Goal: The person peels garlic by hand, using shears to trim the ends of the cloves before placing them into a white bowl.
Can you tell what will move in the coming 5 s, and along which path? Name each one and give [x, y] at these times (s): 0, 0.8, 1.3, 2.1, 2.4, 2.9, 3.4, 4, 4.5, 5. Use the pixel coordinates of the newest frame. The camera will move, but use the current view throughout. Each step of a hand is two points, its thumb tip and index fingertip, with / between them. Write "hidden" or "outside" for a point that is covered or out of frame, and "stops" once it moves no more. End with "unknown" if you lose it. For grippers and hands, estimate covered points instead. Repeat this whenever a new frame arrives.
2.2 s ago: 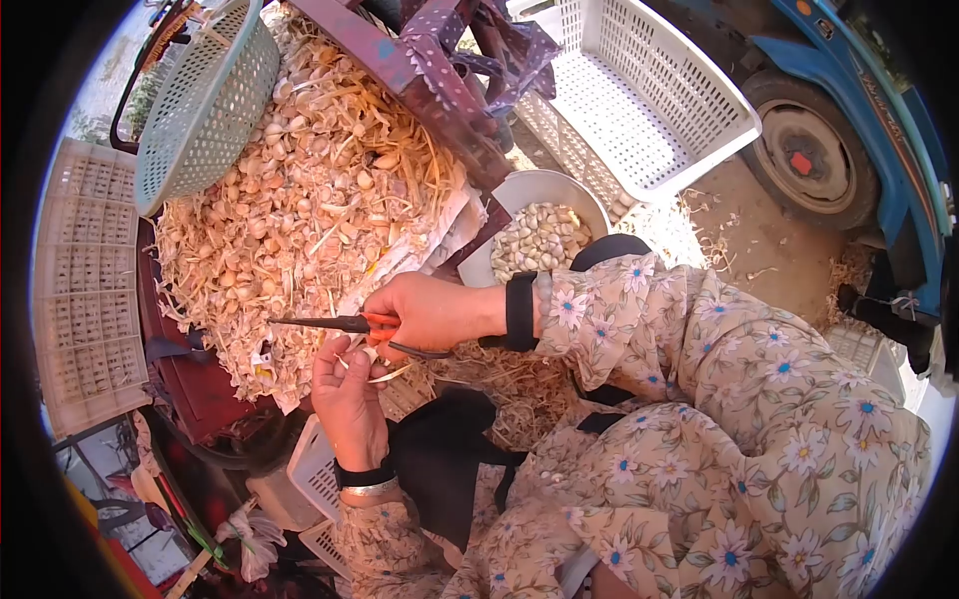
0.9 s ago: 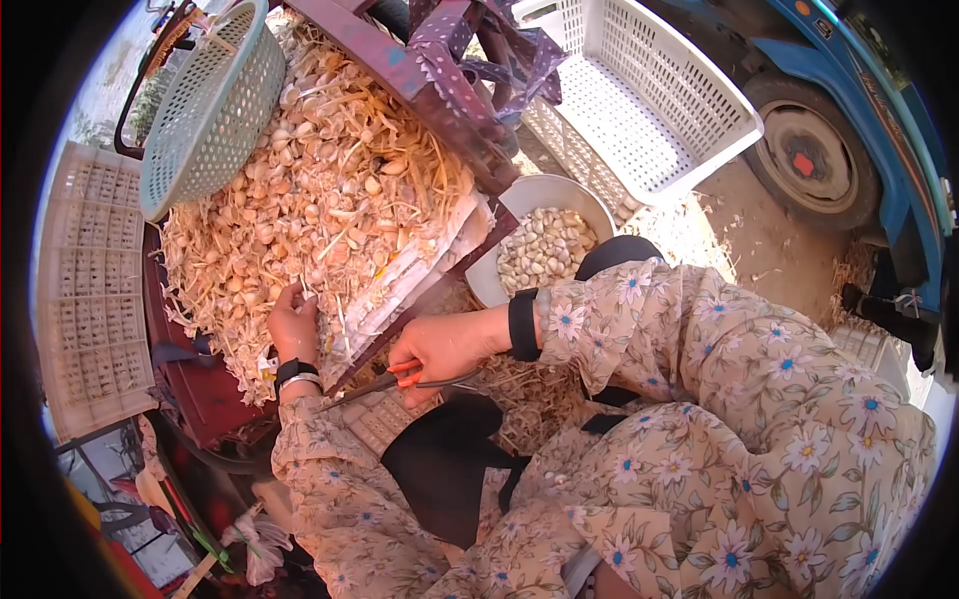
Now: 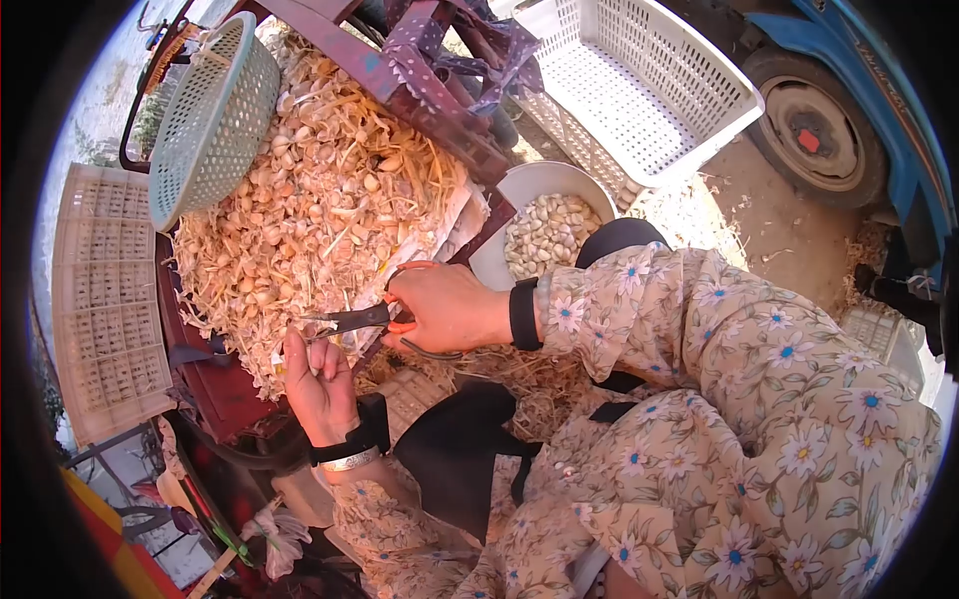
orange-handled shears: [381, 314] [391, 345] [391, 229] [370, 241] [370, 243] [371, 248] [359, 269] [369, 325] [379, 325] [405, 357]
small garlic clove: [307, 334] [330, 373] hidden hidden hidden hidden hidden hidden hidden hidden
large pale garlic clove: hidden hidden hidden hidden hidden [277, 295] [320, 310] [370, 374] [394, 376] [324, 485]
left hand: [290, 334]/[295, 335] [326, 374]/[335, 363] [494, 272]/[498, 259] [288, 279]/[271, 274] [297, 289]/[285, 282] [289, 299]/[278, 288] [311, 317]/[306, 303] [381, 377]/[365, 365] [397, 372]/[387, 364] [316, 486]/[309, 480]
right hand: [397, 338]/[403, 304] [398, 382]/[423, 349] [368, 251]/[413, 272] [358, 270]/[406, 274] [363, 274]/[414, 277] [361, 281]/[410, 280] [355, 314]/[371, 302] [376, 373]/[386, 353] [397, 360]/[405, 361] [426, 380]/[425, 371]

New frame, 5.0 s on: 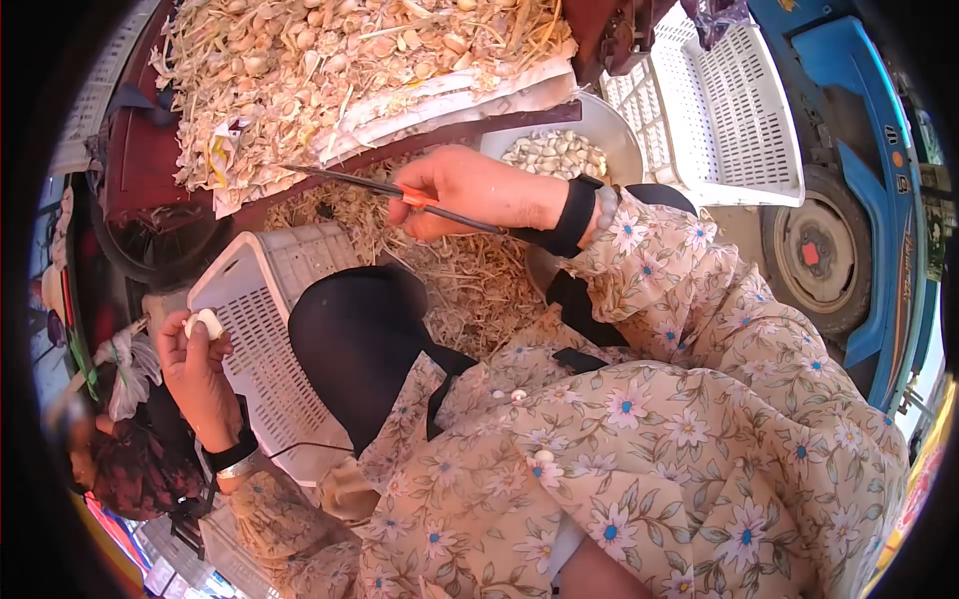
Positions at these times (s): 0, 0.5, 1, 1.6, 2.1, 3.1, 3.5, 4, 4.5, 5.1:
orange-handled shears: [399, 192] [446, 92] [455, 71] [444, 68] [436, 79] [431, 80] [421, 87] [411, 100] [401, 155] [392, 166]
large pale garlic clove: [205, 323] [357, 284] hidden hidden hidden hidden hidden hidden hidden hidden
tan garlic clove: hidden hidden hidden hidden hidden hidden [285, 35] [278, 76] [291, 146] [298, 149]
left hand: [196, 322]/[188, 311] [353, 281]/[346, 262] [318, 110]/[318, 100] [291, 95]/[285, 74] [272, 105]/[269, 97] [275, 23]/[273, 23] [302, 54]/[293, 39] [290, 84]/[279, 51] [313, 152]/[311, 106] [309, 146]/[305, 140]
right hand: [411, 231]/[410, 221] [436, 142]/[440, 137] [440, 114]/[448, 117] [429, 107]/[443, 115] [424, 120]/[441, 128] [420, 121]/[437, 125] [413, 125]/[431, 127] [413, 134]/[442, 105] [397, 189]/[440, 175] [396, 203]/[434, 192]

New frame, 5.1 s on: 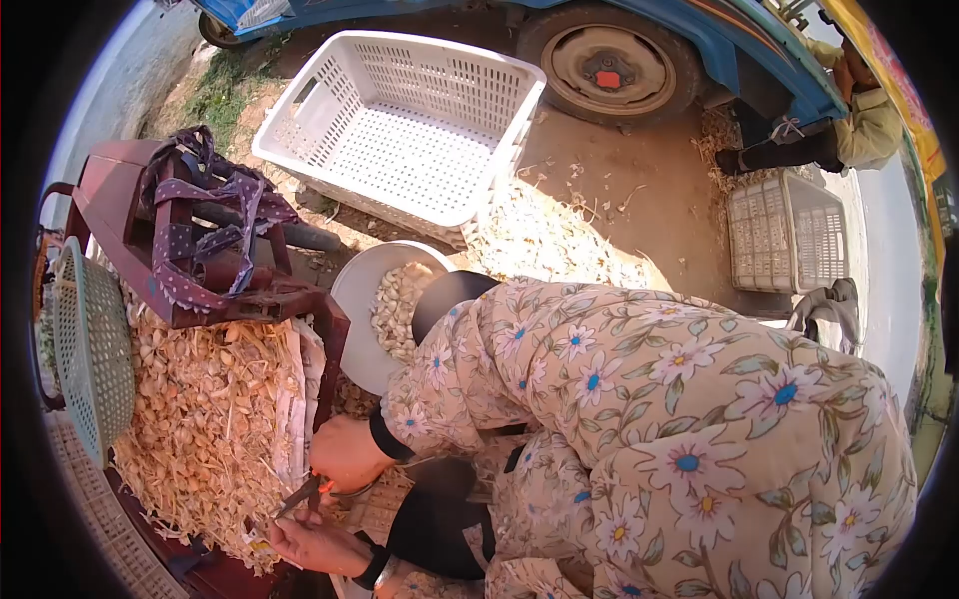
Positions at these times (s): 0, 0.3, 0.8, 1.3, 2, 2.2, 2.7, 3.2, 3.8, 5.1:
orange-handled shears: [312, 488] [316, 499] [255, 436] [239, 397] [254, 434] [251, 434] [249, 421] [244, 414] [234, 362] [313, 470]
tan garlic clove: [276, 524] [265, 532] [342, 468] hidden hidden hidden hidden hidden hidden hidden
left hand: [277, 520]/[274, 515] [272, 536]/[269, 530] [335, 473]/[335, 471] [339, 424]/[336, 413] [226, 382]/[218, 377] [215, 387]/[213, 374] [232, 369]/[230, 344] [237, 337]/[228, 327] [248, 376]/[237, 363] [276, 523]/[275, 498]
right hand: [334, 501]/[343, 469] [331, 519]/[372, 497] [261, 471]/[287, 439] [239, 434]/[271, 402] [261, 464]/[276, 438] [257, 465]/[274, 439] [253, 453]/[272, 427] [245, 445]/[270, 423] [226, 391]/[262, 379] [336, 483]/[321, 447]

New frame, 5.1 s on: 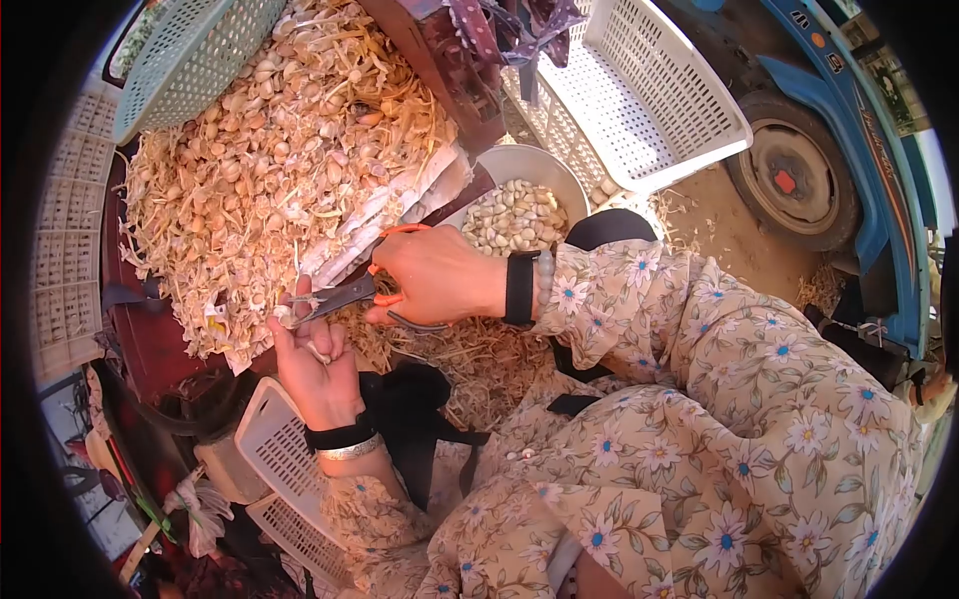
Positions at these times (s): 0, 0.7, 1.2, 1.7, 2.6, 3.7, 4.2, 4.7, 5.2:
orange-handled shears: [364, 288] [363, 294] [367, 300] [364, 260] [369, 197] [338, 227] [339, 224] [331, 233] [330, 235]
garlic clove: [285, 314] [278, 322] [291, 325] [342, 329] hidden hidden hidden hidden hidden
white garlic clove: [318, 353] [312, 355] hidden hidden [323, 324] hidden hidden hidden hidden
left hand: [269, 315]/[289, 289] [271, 320]/[286, 321] [294, 327]/[303, 322] [331, 325]/[340, 316] [261, 307]/[309, 277] [220, 259]/[211, 242] [195, 239]/[205, 251] [214, 226]/[200, 226] [214, 239]/[213, 245]
right hand: [380, 316]/[390, 272] [372, 324]/[390, 283] [376, 331]/[398, 291] [352, 295]/[406, 289] [350, 234]/[405, 228] [326, 258]/[371, 251] [326, 255]/[375, 249] [319, 265]/[367, 256] [318, 269]/[362, 255]

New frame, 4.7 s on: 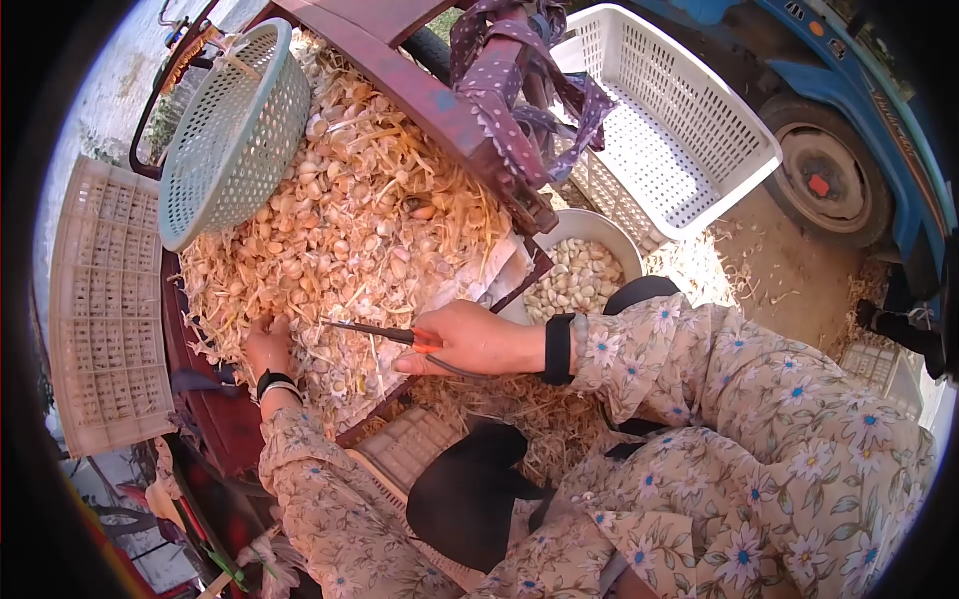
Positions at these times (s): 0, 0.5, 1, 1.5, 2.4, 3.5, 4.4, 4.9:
orange-handled shears: [408, 337] [406, 338] [400, 369] [408, 358] [431, 404] [431, 430] [431, 460] [437, 462]
garlic clove with papery skin: hidden [277, 333] [401, 403] [405, 413] [372, 435] [384, 473] [386, 493] [395, 496]
slim garlic clove: hidden hidden hidden [416, 454] [399, 469] hidden hidden hidden
left hand: [284, 317]/[268, 316] [287, 333]/[287, 338] [409, 405]/[407, 394] [397, 420]/[389, 396] [363, 446]/[366, 434] [375, 479]/[372, 465] [384, 499]/[379, 488] [392, 505]/[391, 498]
right hand: [402, 369]/[442, 351] [401, 372]/[437, 351] [407, 404]/[416, 393] [404, 406]/[414, 408] [454, 428]/[448, 388] [441, 456]/[466, 427] [451, 478]/[450, 438] [454, 480]/[461, 441]

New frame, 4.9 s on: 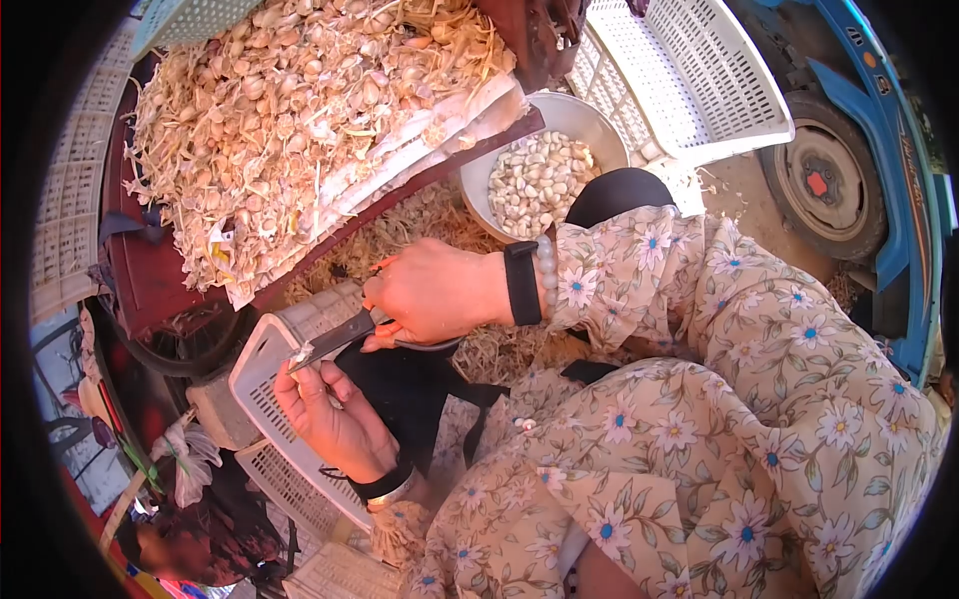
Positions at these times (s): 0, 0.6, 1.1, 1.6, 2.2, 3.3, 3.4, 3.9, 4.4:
orange-handled shears: [361, 323] [356, 279] [349, 256] [348, 239] [345, 220] [351, 203] stops
garlic clove with papery skin: [301, 361] [269, 416] hidden hidden hidden hidden hidden hidden hidden
small garlic clove: hidden hidden hidden [239, 210] [255, 222] hidden hidden hidden hidden
left hand: [295, 372]/[297, 363] [261, 419]/[258, 414] [220, 344]/[224, 342] [251, 212]/[236, 207] [242, 235]/[243, 209] [254, 215]/[251, 205] [257, 217]/[253, 203] [252, 221]/[246, 205] [258, 225]/[250, 221]
right hand: [378, 350]/[394, 302] [355, 318]/[402, 293] [342, 296]/[383, 270] [345, 277]/[386, 258] [352, 260]/[380, 215] [336, 229]/[386, 245] stops

